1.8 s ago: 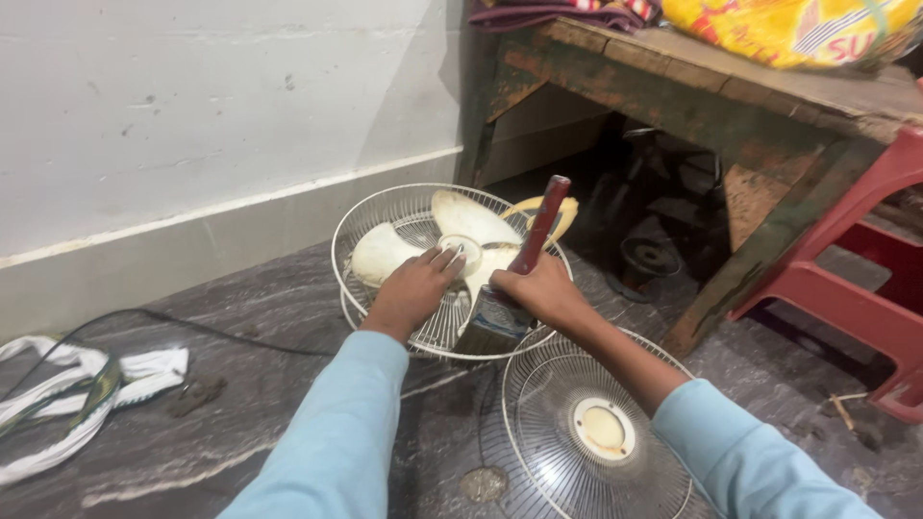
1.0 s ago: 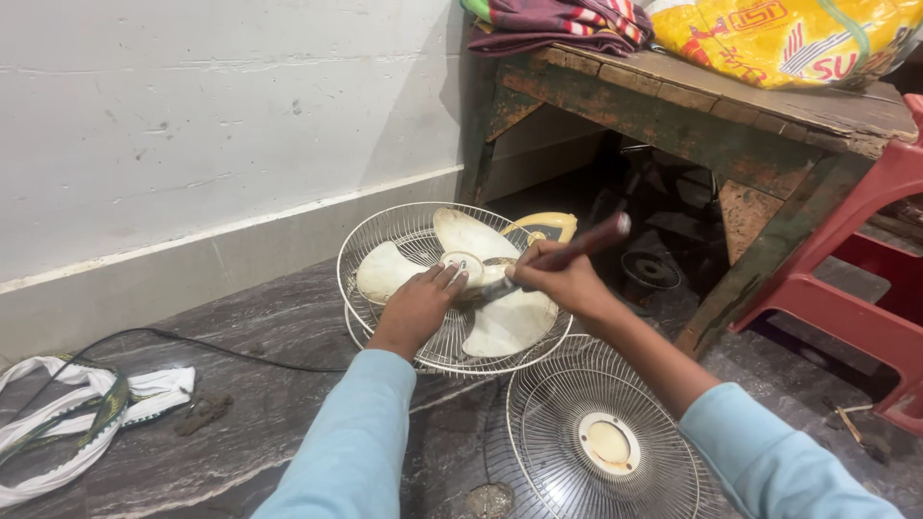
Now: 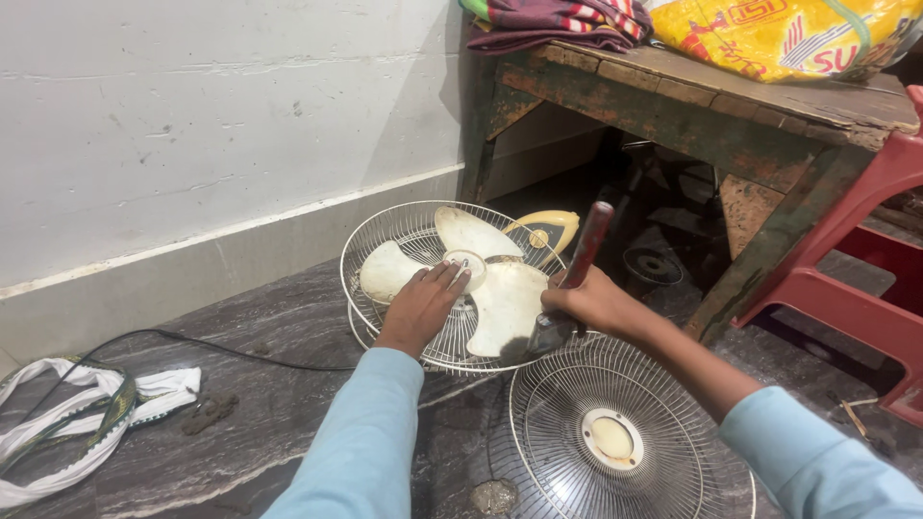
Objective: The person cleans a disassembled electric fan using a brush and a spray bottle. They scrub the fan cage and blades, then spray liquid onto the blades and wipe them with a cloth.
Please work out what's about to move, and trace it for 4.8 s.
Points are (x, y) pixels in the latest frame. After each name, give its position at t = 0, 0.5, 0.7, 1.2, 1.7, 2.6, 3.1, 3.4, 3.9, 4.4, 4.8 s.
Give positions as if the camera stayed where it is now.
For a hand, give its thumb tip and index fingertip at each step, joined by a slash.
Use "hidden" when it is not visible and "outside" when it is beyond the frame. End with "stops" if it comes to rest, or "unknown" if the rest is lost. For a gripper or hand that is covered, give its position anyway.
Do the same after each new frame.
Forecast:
paintbrush with dark red handle: (568, 288) (546, 279) (560, 252) (549, 253) (564, 236) (540, 251) (569, 251) (578, 262) (530, 253) (512, 249) (519, 238)
electric fan with cream blades and rear wire cage: (461, 272) (461, 272) (461, 273) (460, 273) (458, 273) (471, 278) (504, 293) (502, 298) (446, 273) stops
left hand: (446, 291)/(464, 271) (445, 290)/(466, 270) (445, 289)/(464, 269) (445, 292)/(462, 270) (441, 293)/(461, 269) (483, 306)/(479, 292) (521, 303)/(516, 304) (496, 321)/(511, 301) (450, 274)/(451, 276) (460, 279)/(456, 276) (445, 277)/(452, 267)
right hand: (547, 301)/(558, 318) (527, 277)/(535, 285) (547, 260)/(553, 265) (527, 262)/(535, 267) (546, 233)/(548, 236) (517, 257)/(527, 265) (540, 244)/(549, 260) (549, 253)/(555, 267) (505, 244)/(509, 253) (481, 246)/(495, 257) (502, 246)/(523, 259)

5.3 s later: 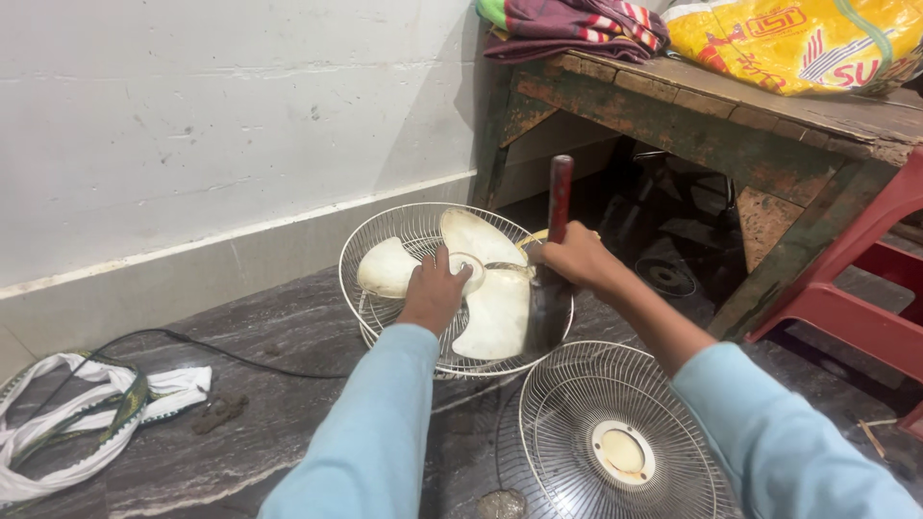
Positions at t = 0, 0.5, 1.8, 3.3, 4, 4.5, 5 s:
paintbrush with dark red handle: (554, 251) (540, 271) (565, 254) (553, 251) (575, 255) (556, 240) (554, 253)
left hand: (454, 286)/(469, 268) (457, 286)/(470, 268) (461, 288)/(467, 265) (457, 287)/(465, 263) (458, 289)/(464, 263) (475, 299)/(464, 265) (481, 289)/(466, 271)
right hand: (535, 256)/(545, 268) (532, 282)/(539, 280) (551, 251)/(561, 263) (538, 249)/(544, 259) (558, 251)/(562, 261) (533, 230)/(536, 241) (535, 256)/(542, 264)

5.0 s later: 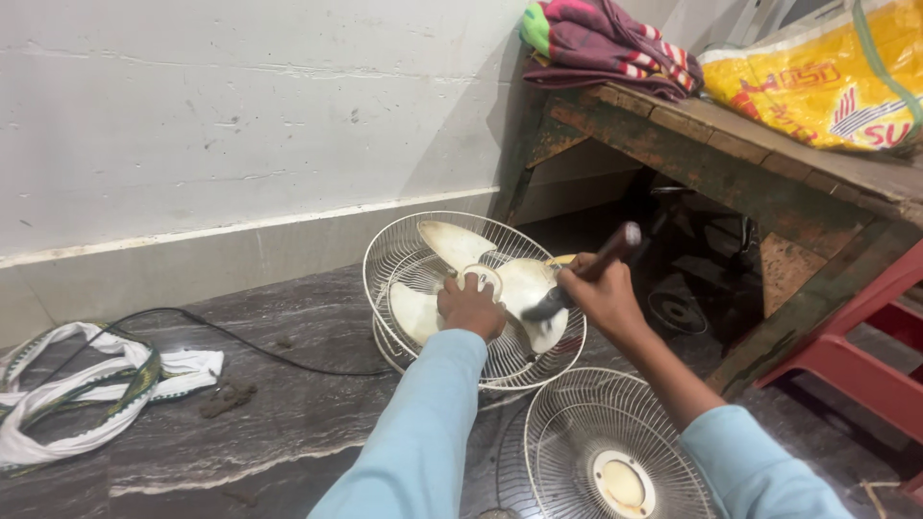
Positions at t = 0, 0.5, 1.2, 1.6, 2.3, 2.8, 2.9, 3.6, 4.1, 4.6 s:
paintbrush with dark red handle: (583, 277) (569, 301) (575, 278) (570, 267) (552, 302) (567, 308) (575, 304) (616, 276) (565, 288) (581, 325)
left hand: (503, 304)/(489, 285) (501, 301)/(486, 289) (485, 294)/(488, 291) (486, 291)/(484, 290) (495, 299)/(490, 287) (489, 303)/(461, 261) (488, 304)/(461, 264) (488, 300)/(457, 265) (486, 300)/(456, 263) (489, 301)/(452, 259)
right hand: (564, 277)/(569, 286) (542, 304)/(552, 311) (554, 288)/(556, 300) (543, 264)/(540, 277) (529, 314)/(536, 329) (547, 306)/(556, 308) (558, 309)/(555, 315) (597, 256)/(594, 270) (541, 285)/(543, 301) (557, 334)/(558, 335)

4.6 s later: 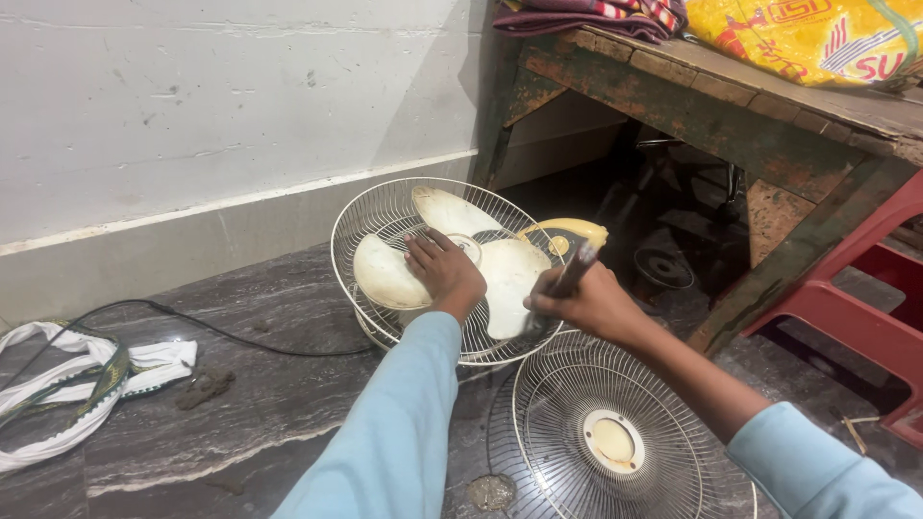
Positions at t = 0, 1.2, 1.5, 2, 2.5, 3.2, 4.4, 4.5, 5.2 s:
paintbrush with dark red handle: (561, 290) (559, 285) (507, 272) (520, 292) (449, 276) (418, 275) (433, 253) (448, 264) (494, 265)
left hand: (468, 271)/(426, 229) (465, 275)/(425, 233) (475, 266)/(426, 240) (402, 279)/(381, 248) (344, 260)/(321, 222) (330, 249)/(340, 273) (330, 248)/(337, 269) (330, 251)/(337, 270) (414, 276)/(410, 245)
right hand: (536, 302)/(537, 302) (555, 287)/(544, 274) (482, 287)/(482, 289) (527, 297)/(527, 291) (417, 275)/(416, 255) (404, 293)/(400, 281) (411, 264)/(432, 244) (436, 284)/(446, 265) (475, 269)/(489, 274)

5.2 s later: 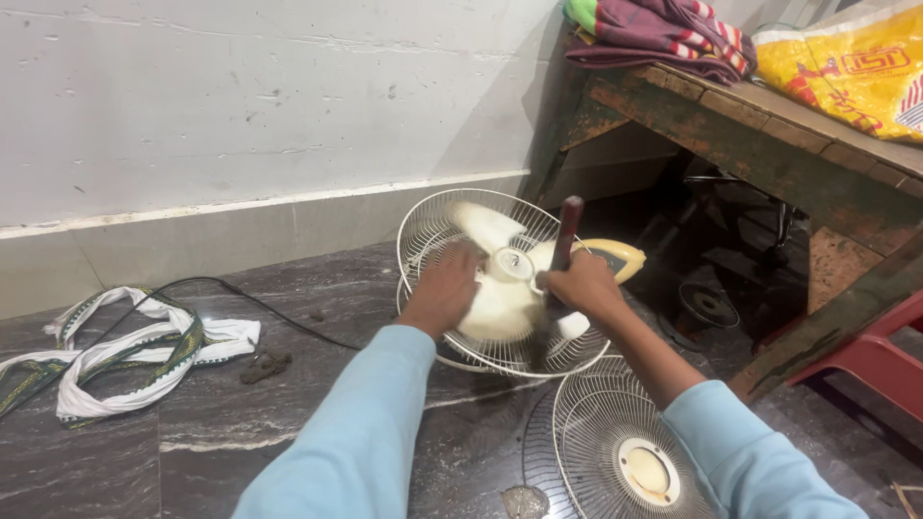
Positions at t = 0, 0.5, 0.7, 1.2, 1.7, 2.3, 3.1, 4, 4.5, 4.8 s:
paintbrush with dark red handle: (555, 281) (610, 289) (580, 305) (600, 284) (582, 290) (692, 420) (702, 471) stops
left hand: (477, 283)/(475, 254) (480, 271)/(450, 278) (477, 267)/(448, 279) (463, 253)/(434, 232) (461, 257)/(421, 227) (680, 413)/(678, 344) outside outside (538, 447)/(536, 424) (536, 423)/(558, 419)
right hand: (539, 283)/(551, 289) (609, 296)/(603, 282) (581, 316)/(572, 309) (596, 292)/(593, 280) (579, 286)/(574, 280) (717, 428)/(669, 410) (795, 507)/(786, 479) outside outside/(572, 517) (560, 499)/(565, 498)

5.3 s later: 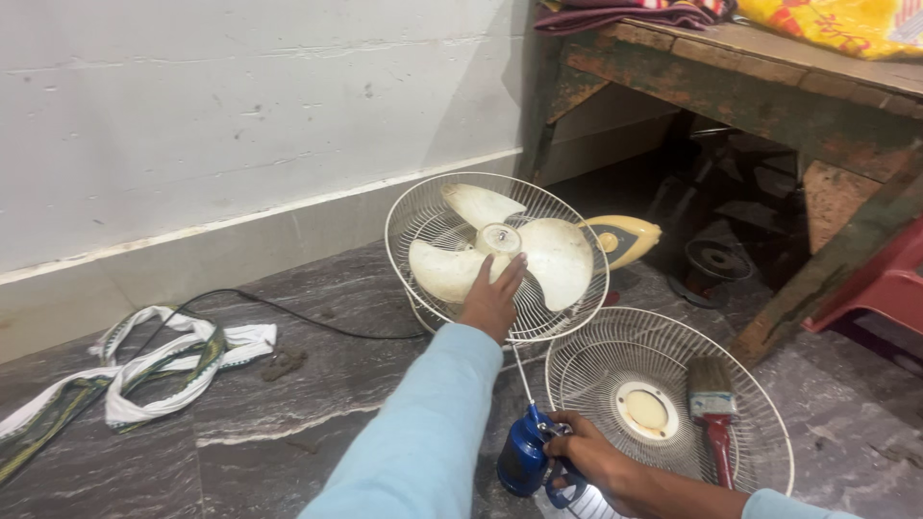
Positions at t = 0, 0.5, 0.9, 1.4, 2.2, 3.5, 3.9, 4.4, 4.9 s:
electric fan with cream blades and rear wire cage: (498, 247) (490, 242) (493, 242) (494, 244) (476, 235) stops
blue oil can with long spout: (526, 454) (504, 382) (517, 395) (502, 443) (498, 421) (500, 433) (502, 419) (503, 406) (500, 372)
left hand: (494, 335)/(494, 312) (492, 303)/(496, 281) (483, 344)/(486, 289) (492, 304)/(491, 282) (473, 298)/(472, 297) (472, 294)/(470, 295) (472, 297)/(470, 297) (472, 296)/(471, 296) (475, 293)/(467, 277)
right hand: (553, 450)/(553, 426) (496, 407)/(524, 364) (510, 425)/(524, 431) (530, 444)/(520, 462) (518, 415)/(516, 436) (526, 433)/(517, 448) (526, 423)/(525, 436) (529, 405)/(522, 423) (528, 349)/(520, 387)

